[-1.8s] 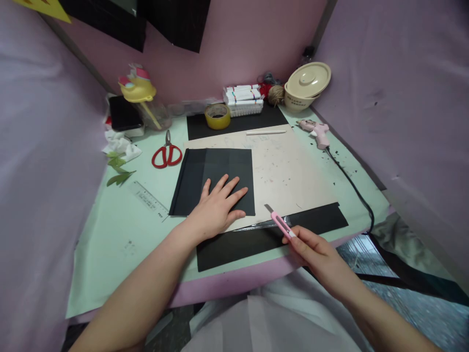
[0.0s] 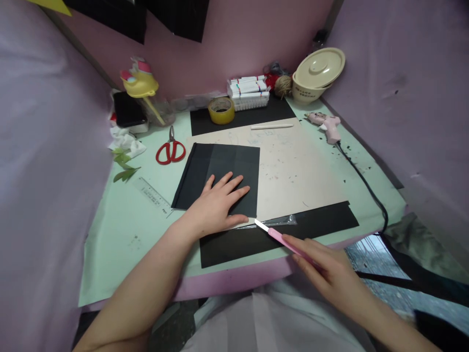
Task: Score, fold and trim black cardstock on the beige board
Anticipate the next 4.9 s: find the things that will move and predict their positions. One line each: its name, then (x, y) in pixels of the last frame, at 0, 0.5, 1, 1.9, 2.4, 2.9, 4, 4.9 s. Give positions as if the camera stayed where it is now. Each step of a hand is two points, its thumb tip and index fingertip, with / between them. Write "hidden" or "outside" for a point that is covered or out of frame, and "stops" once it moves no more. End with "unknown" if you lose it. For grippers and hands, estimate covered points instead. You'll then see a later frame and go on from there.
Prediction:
pink utility knife: (286, 242) (298, 191) (245, 170) (245, 170) (245, 170) (245, 170) (293, 246) (295, 244)
left hand: (248, 219)/(249, 189) (252, 218)/(258, 202) (249, 212)/(260, 208) (249, 214)/(258, 219) (253, 214)/(262, 216) (252, 217)/(255, 220) (248, 224)/(251, 194) (247, 223)/(248, 194)
right hand: (299, 257)/(283, 237) (298, 201)/(294, 190) (248, 176)/(243, 170) (247, 175)/(242, 169) (247, 176)/(242, 169) (248, 176)/(242, 169) (305, 262)/(294, 241) (306, 261)/(295, 240)

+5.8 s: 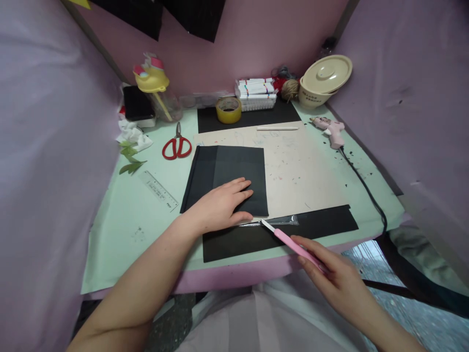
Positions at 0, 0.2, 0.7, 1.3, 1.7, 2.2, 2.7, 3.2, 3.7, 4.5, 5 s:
pink utility knife: (292, 244) (291, 243) (295, 240) (297, 235) (297, 231) (297, 220) (298, 214) (299, 213) (315, 216) (257, 204) (257, 203)
right hand: (303, 258)/(292, 240) (301, 258)/(291, 239) (301, 251)/(291, 232) (302, 246)/(291, 228) (301, 239)/(290, 225) (306, 229)/(293, 215) (306, 220)/(292, 208) (308, 221)/(292, 208) (322, 230)/(315, 211) (263, 213)/(258, 204) (264, 212)/(260, 210)

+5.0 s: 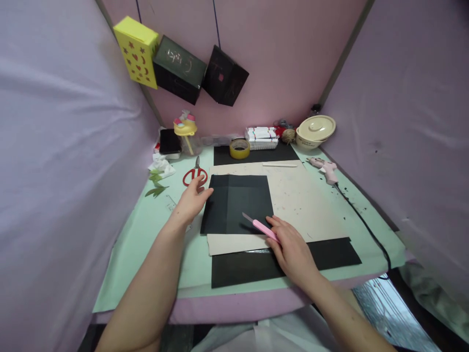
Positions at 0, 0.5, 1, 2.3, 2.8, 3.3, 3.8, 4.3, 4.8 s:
folded black cardstock: (238, 203) (238, 200) (219, 166) (258, 232) (245, 241) (247, 236) (255, 196) (251, 198) (250, 198)
pink utility knife: (265, 229) (265, 229) (289, 225) (304, 200) stops
left hand: (212, 187)/(206, 175) (213, 187)/(207, 179) (203, 170)/(205, 167) (251, 266)/(263, 258) (242, 215)/(249, 207) (240, 218)/(245, 204) (207, 184)/(225, 190) (258, 251)/(260, 215) (249, 249)/(238, 211)
right hand: (271, 238)/(267, 236) (270, 238)/(266, 236) (287, 236)/(283, 221) (295, 226)/(272, 211) (286, 255)/(267, 223) (286, 245)/(265, 229) (283, 210)/(284, 217) (283, 209)/(291, 191) (278, 248)/(280, 222)

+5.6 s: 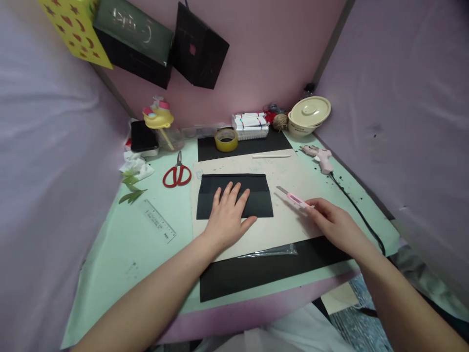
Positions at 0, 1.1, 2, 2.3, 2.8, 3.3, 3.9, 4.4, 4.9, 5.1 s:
folded black cardstock: (234, 196) (245, 203) (245, 213) (244, 214) (244, 214) (241, 216) stops
pink utility knife: (301, 203) (307, 234) (313, 246) (312, 249) (310, 252) (307, 252) (298, 256) (299, 254) (298, 257) (297, 259)
left hand: (254, 216)/(248, 191) (262, 236)/(265, 210) (274, 265)/(282, 233) (275, 271)/(281, 229) (276, 273)/(281, 227) (279, 271)/(279, 223) (273, 266)/(272, 216) (263, 242)/(267, 216) unknown
right hand: (306, 207)/(304, 209) (313, 238)/(300, 231) (323, 252)/(304, 240) (321, 254)/(301, 241) (322, 259)/(302, 245) (316, 259)/(297, 242) (304, 263)/(287, 242) (306, 262)/(291, 242) (307, 268)/(291, 247) (305, 270)/(291, 250)

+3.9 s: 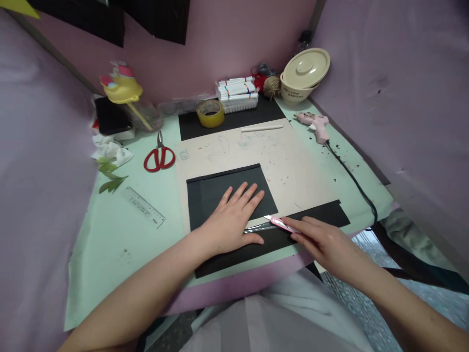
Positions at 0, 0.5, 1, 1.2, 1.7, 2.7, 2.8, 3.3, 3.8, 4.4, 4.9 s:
folded black cardstock: (229, 198) (228, 196) (228, 197) (228, 198) (225, 194) (221, 188) (217, 187) (215, 188) (216, 187) (216, 188) (216, 192)
pink utility knife: (289, 229) (290, 227) (289, 230) (288, 232) (288, 235) (287, 240) (276, 245) (268, 249) stops
left hand: (265, 241)/(262, 193) (254, 219)/(257, 193) unknown
right hand: (295, 234)/(278, 217) (297, 234)/(283, 217) (297, 239)/(282, 221) (296, 241)/(282, 224) (297, 244)/(282, 226) (292, 249)/(281, 236) (284, 253)/(271, 242) (277, 259)/(261, 238) (276, 256)/(264, 234) (274, 257)/(260, 232) (282, 260)/(261, 235)

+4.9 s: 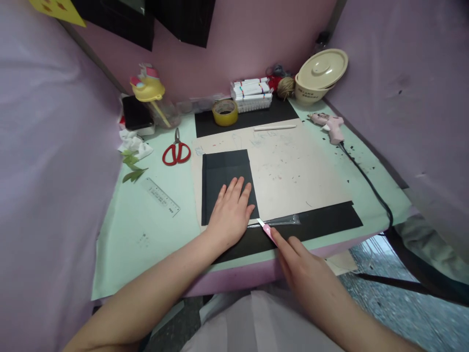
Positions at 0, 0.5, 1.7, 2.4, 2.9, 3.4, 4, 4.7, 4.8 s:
pink utility knife: (278, 242) (279, 247) (275, 237) (276, 232) (302, 176) (284, 161) (288, 164) stops
left hand: (251, 205)/(249, 186) (251, 213)/(252, 192) (251, 250)/(255, 195) (251, 251)/(254, 195) (226, 197)/(218, 182) (216, 198)/(199, 194) (202, 192)/(193, 181) (200, 186)/(194, 174) (200, 186)/(193, 173)
right hand: (291, 255)/(271, 229) (290, 258)/(270, 231) (290, 250)/(263, 227) (287, 241)/(265, 224) (303, 183)/(301, 174) (274, 166)/(279, 153) (236, 198)/(244, 164) stops

